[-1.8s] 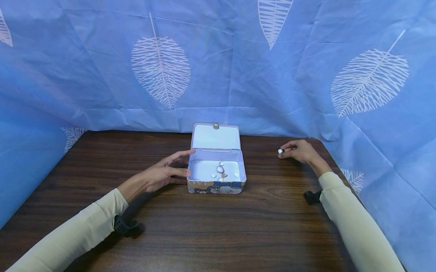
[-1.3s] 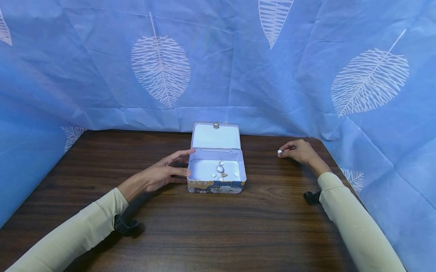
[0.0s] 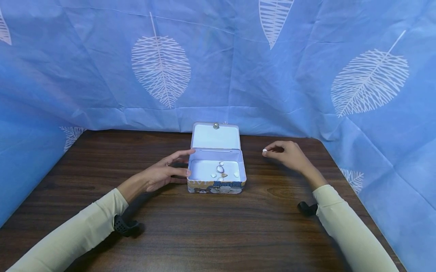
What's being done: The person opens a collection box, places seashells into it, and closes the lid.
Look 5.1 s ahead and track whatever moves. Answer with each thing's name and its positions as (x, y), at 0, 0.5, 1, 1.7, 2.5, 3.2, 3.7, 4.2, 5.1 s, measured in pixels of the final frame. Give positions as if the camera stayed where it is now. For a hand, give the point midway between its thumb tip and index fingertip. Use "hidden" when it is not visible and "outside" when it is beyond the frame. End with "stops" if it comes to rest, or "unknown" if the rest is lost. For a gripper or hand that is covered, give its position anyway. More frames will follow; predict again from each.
small round white seashell: (264, 150) (253, 148) (237, 146) (216, 153) hidden hidden hidden hidden hidden
right hand: (268, 152) (257, 150) (241, 149) (221, 156) (218, 158) (236, 154) (253, 150) (272, 148) (300, 146)

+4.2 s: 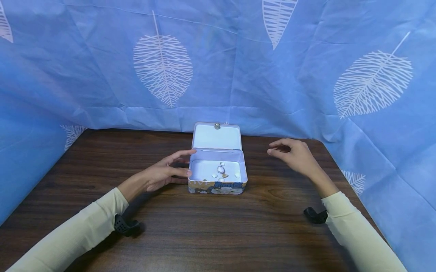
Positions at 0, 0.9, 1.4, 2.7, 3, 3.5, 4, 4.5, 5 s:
larger pointed white seashell: (294, 149) (293, 148) (293, 149) (295, 147) (294, 146) (291, 146) (281, 147) (268, 147) (253, 148)
right hand: (274, 149) (301, 146) (301, 149) (301, 149) (301, 148) (296, 148) (286, 149) (273, 150) (258, 150)

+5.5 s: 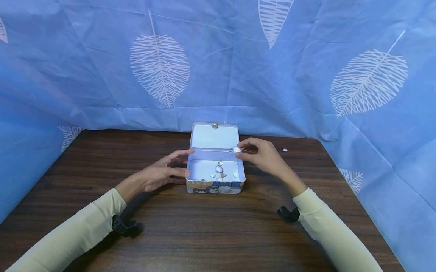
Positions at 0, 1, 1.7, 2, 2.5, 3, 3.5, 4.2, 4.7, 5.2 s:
small flat white seashell: (285, 150) (285, 150) (285, 150) (285, 150) (285, 150) (285, 150) (285, 150) (281, 151) (270, 149) (260, 149)
right hand: (242, 151) (244, 153) (272, 145) (284, 141) (290, 145) (290, 149) (291, 150) (286, 151) (275, 150) (264, 150)

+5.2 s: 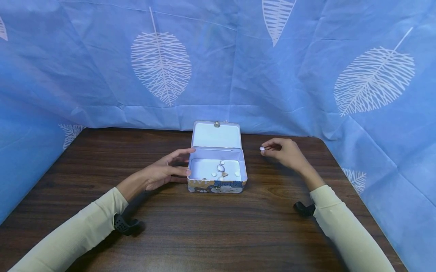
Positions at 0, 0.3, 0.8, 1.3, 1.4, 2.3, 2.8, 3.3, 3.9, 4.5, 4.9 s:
tin box with hinged bear-print lid: (217, 159) (217, 159) (217, 159) (217, 159) (217, 159) (217, 159) (217, 159) (217, 159) (218, 155) (219, 150) (220, 148)
small flat white seashell: (262, 148) (255, 149) (245, 149) (228, 160) stops
right hand: (267, 149) (260, 150) (249, 150) (242, 151) (242, 151) (249, 142) (248, 136) (245, 134) (246, 129) (249, 125) (251, 123)

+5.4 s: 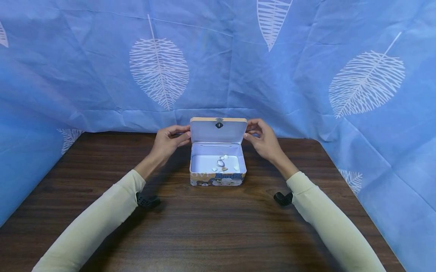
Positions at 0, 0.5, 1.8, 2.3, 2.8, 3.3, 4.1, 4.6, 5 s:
tin box with hinged bear-print lid: (218, 152) (218, 153) (217, 158) (218, 163) stops
left hand: (196, 131) (198, 123) (198, 136) (197, 145) (198, 157) (198, 165) (198, 170) stops
right hand: (250, 130) (250, 132) (234, 162) (228, 163) (228, 171) (228, 180) stops

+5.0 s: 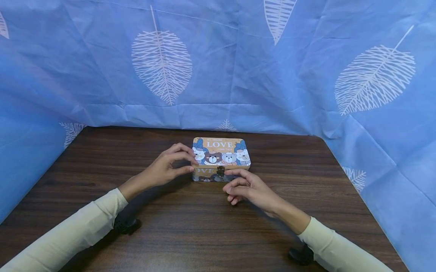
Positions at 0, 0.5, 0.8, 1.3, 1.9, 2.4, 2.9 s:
left hand: (200, 167) (200, 169) (200, 171) (201, 172) (210, 161) (213, 164) (213, 164)
right hand: (231, 180) (231, 180) (230, 183) (232, 182) (235, 165) (224, 164) (225, 164)

